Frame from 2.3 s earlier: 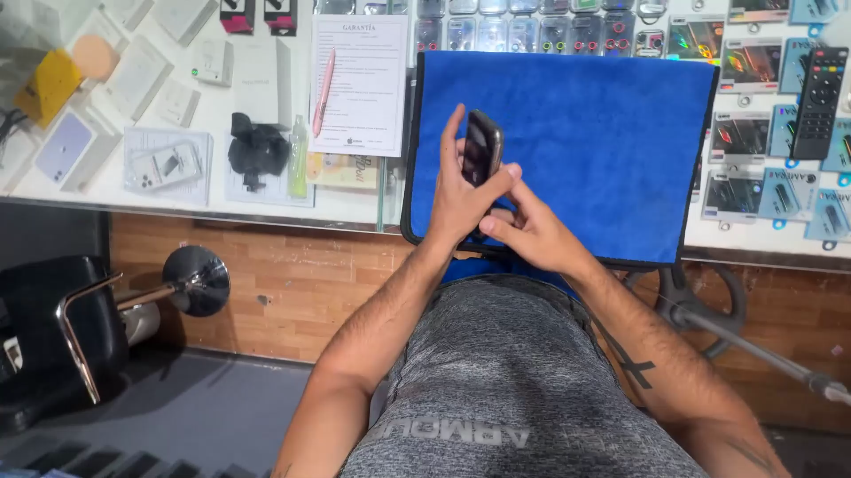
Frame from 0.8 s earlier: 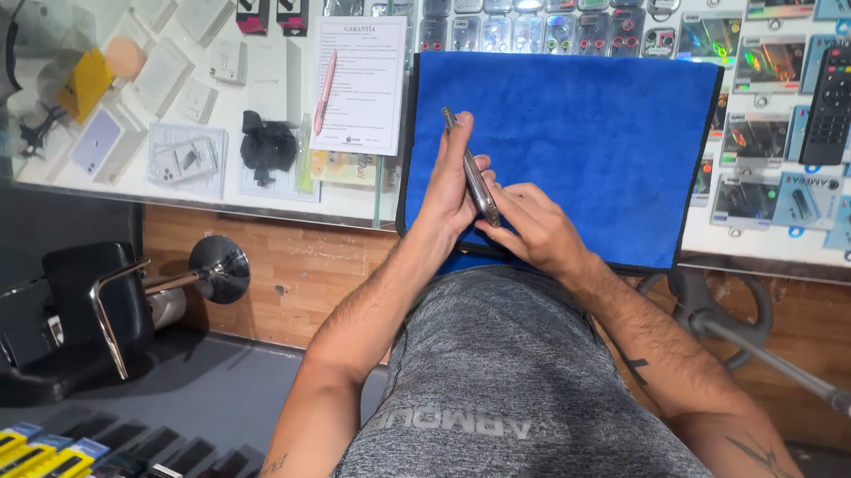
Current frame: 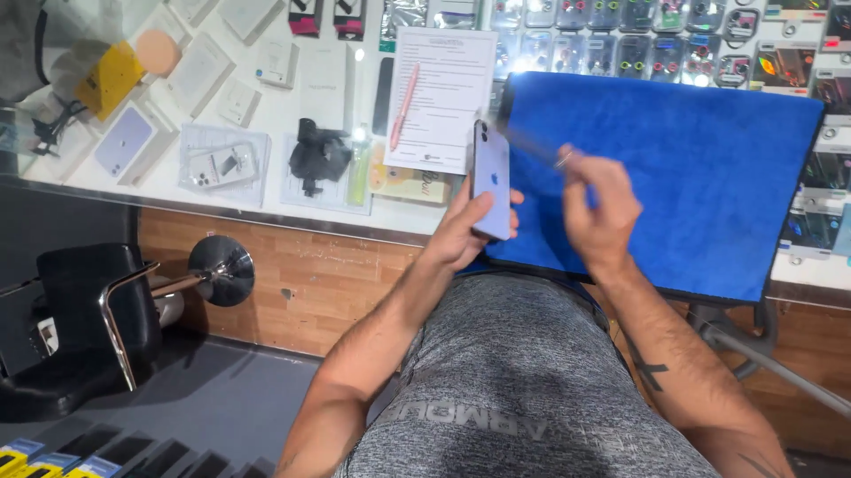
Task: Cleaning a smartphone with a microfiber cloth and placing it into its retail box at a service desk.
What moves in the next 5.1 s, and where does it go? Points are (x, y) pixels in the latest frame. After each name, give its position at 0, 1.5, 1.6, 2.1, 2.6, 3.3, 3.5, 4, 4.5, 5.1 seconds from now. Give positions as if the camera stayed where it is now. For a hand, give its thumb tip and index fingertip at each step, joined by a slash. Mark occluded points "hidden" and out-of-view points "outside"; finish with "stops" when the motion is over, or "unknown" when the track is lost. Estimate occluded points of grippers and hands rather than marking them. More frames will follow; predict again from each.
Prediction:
lavender iPhone: (492, 179) (615, 160) (628, 167) (629, 168) (611, 155) (582, 160) (574, 161) (567, 162) (583, 158) (602, 154)
clear phone case with gold rim: (529, 145) (450, 97) stops
blue and gray microfiber cloth: (645, 186) (645, 186) (645, 186) (636, 175) (645, 183) (623, 179) (630, 179) (627, 183) (625, 182) (635, 181)
left hand: (484, 194)/(500, 171) (554, 136)/(648, 150) (574, 141)/(651, 156) (626, 148)/(617, 149) (580, 200)/(560, 138) (569, 193)/(552, 135) (567, 202)/(555, 133) (570, 200)/(549, 136) (567, 193)/(535, 124) (570, 206)/(551, 128)
right hand: (573, 165)/(564, 158) (753, 262)/(791, 253) (738, 271)/(777, 267) (761, 266)/(773, 275) (681, 185)/(728, 151) (561, 181)/(557, 161) (615, 141)/(611, 123) (611, 137)/(608, 111) (552, 181)/(544, 162) (636, 181)/(625, 170)

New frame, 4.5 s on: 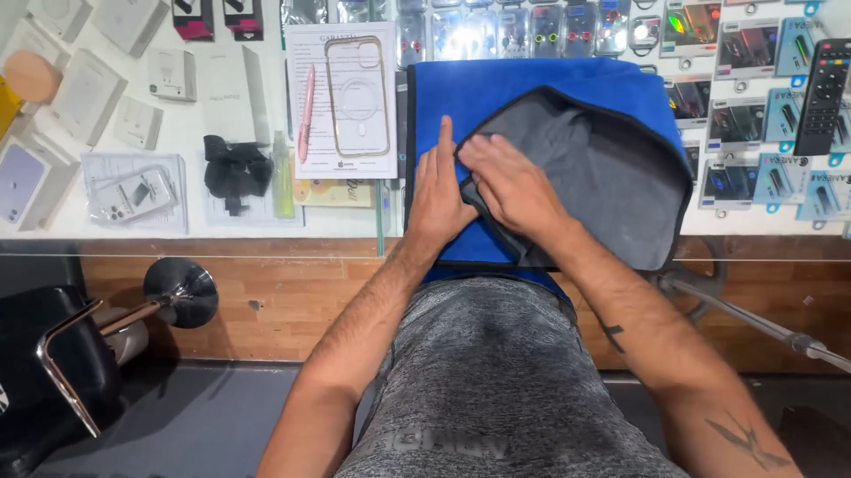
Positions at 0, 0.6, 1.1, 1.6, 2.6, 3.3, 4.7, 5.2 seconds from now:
lavender iPhone: (499, 148) (516, 141) (492, 156) (522, 144) (514, 170) (505, 170) (513, 168) (513, 168)
blue and gray microfiber cloth: (548, 165) (558, 167) (562, 164) (576, 170) (568, 165) (552, 173) (502, 210) (510, 204)
small yellow-green spray bottle: (283, 178) (283, 178) (283, 178) (283, 178) (283, 178) (283, 178) (277, 181) (303, 346)
left hand: (491, 184)/(443, 120) (495, 197)/(461, 122) (496, 195)/(467, 131) (498, 197)/(477, 141) (492, 213)/(453, 143) (480, 205)/(464, 142) (293, 188)/(268, 176) (316, 327)/(288, 328)
right hand: (471, 176)/(460, 157) (550, 168)/(539, 158) (531, 125)/(525, 108) (619, 182)/(605, 170) (611, 173)/(625, 152) (524, 190)/(520, 166) (564, 190)/(560, 169) (617, 187)/(620, 172)

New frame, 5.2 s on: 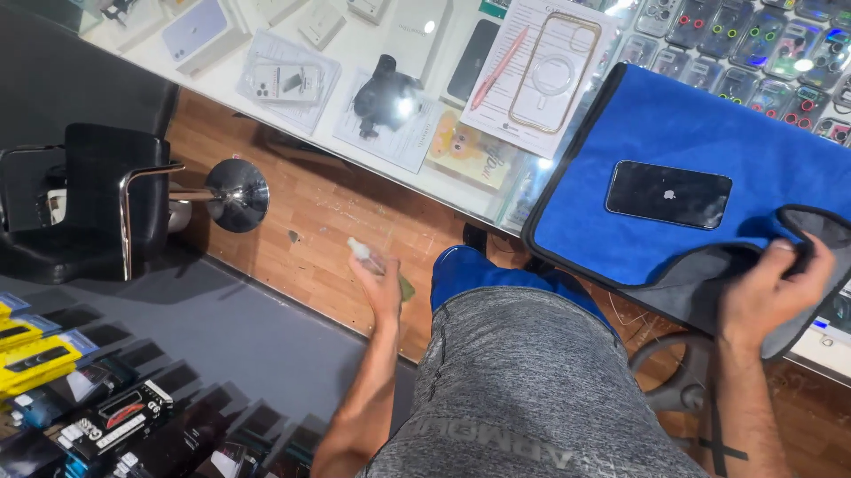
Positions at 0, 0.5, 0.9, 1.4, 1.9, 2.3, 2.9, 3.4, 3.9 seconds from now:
blue and gray microfiber cloth: (691, 210) (722, 207) (732, 219) (731, 216) (728, 217) (727, 217) (718, 208) (719, 205) (726, 203)
small yellow-green spray bottle: (382, 271) (551, 237) hidden hidden hidden hidden (396, 215) (415, 125) (423, 144)
left hand: (392, 261)/(366, 251) (550, 235)/(556, 187) (613, 222)/(694, 188) (574, 197)/(639, 154) (592, 179)/(666, 135) (579, 175)/(645, 128) (403, 210)/(381, 186) (411, 133)/(394, 112) (608, 217)/(625, 159)
right hand: (786, 247)/(794, 234) (804, 277)/(812, 266) (799, 286)/(799, 273) (797, 282)/(795, 269) (798, 284)/(796, 271) (797, 285)/(797, 272) (813, 266)/(813, 256) (784, 252)/(790, 242) (699, 207)/(704, 186)

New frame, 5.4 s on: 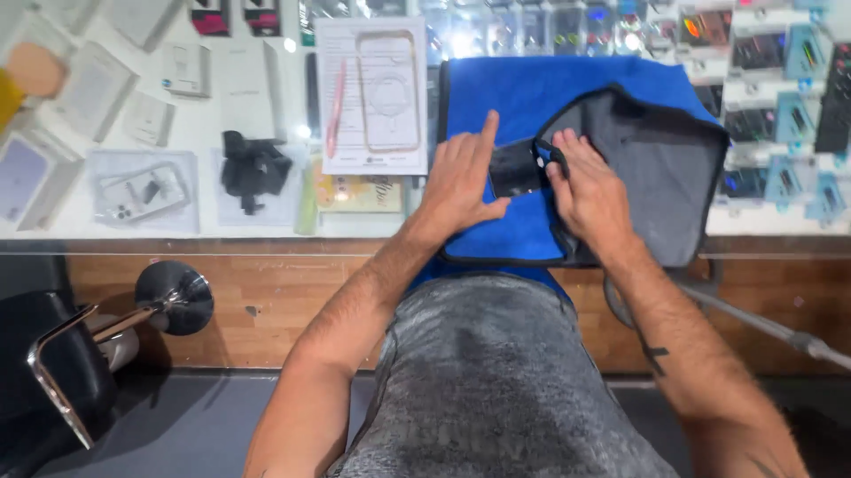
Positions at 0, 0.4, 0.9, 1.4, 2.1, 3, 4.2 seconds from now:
lavender iPhone: (524, 167) (504, 169) (525, 163) (496, 169) (535, 159) hidden (535, 157)
left hand: (504, 198)/(493, 113) (504, 200)/(497, 120) (501, 196)/(493, 120) (500, 197)/(498, 122) (503, 201)/(506, 137) stops
right hand: (548, 166)/(550, 143) (530, 172)/(527, 142) (556, 152)/(562, 127) (506, 185)/(509, 160) (551, 185)/(562, 160) (491, 202)/(495, 172) (574, 176)/(576, 159)

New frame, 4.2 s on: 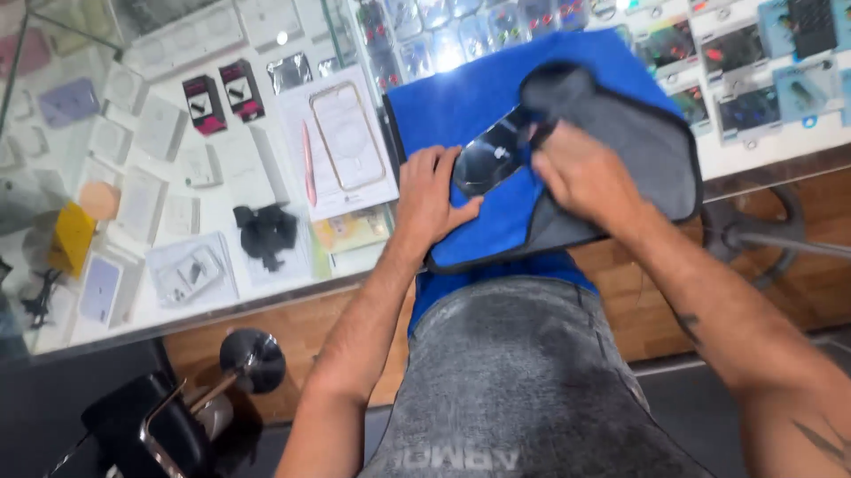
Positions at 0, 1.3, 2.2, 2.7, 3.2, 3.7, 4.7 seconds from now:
lavender iPhone: (497, 151) (468, 167) (473, 160) (464, 166) (482, 161) (479, 149) hidden
left hand: (479, 204)/(458, 147) (477, 204)/(457, 151) (482, 199)/(456, 149) (478, 198)/(455, 149) (476, 202)/(455, 153) (472, 198)/(435, 161) (473, 171)/(453, 95)
right hand: (529, 160)/(530, 143) (483, 207)/(476, 193) (480, 210)/(474, 185) (466, 175)/(467, 165) (503, 145)/(503, 125) (590, 143)/(584, 169) (470, 175)/(460, 150)

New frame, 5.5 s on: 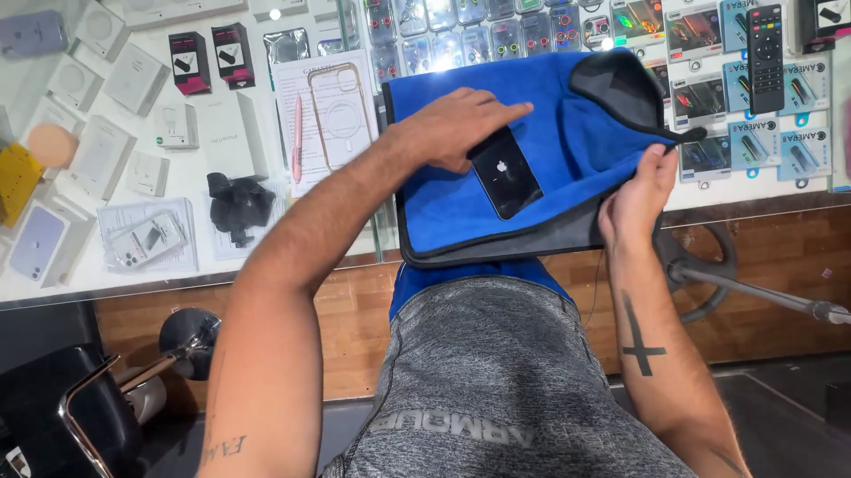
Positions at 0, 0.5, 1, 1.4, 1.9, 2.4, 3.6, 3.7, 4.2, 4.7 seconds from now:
lavender iPhone: (503, 170) (468, 154) (458, 157) (442, 167) (469, 150) (450, 165) (467, 152) (458, 158) (444, 160) (473, 151)
left hand: (461, 165)/(525, 105) (445, 192)/(409, 125) (450, 192)/(412, 130) (449, 194)/(432, 144) (449, 194)/(431, 147) (451, 195)/(433, 149) (450, 195)/(420, 129) (455, 195)/(413, 122) (448, 195)/(416, 125) (452, 197)/(425, 134)
right hand: (660, 144)/(659, 130) (517, 154)/(514, 139) (475, 173)/(471, 145) (448, 162)/(443, 134) (501, 167)/(494, 149) (465, 164)/(461, 139) (502, 161)/(499, 134) (481, 156)/(474, 126) (462, 204)/(456, 175) (539, 122)/(546, 112)

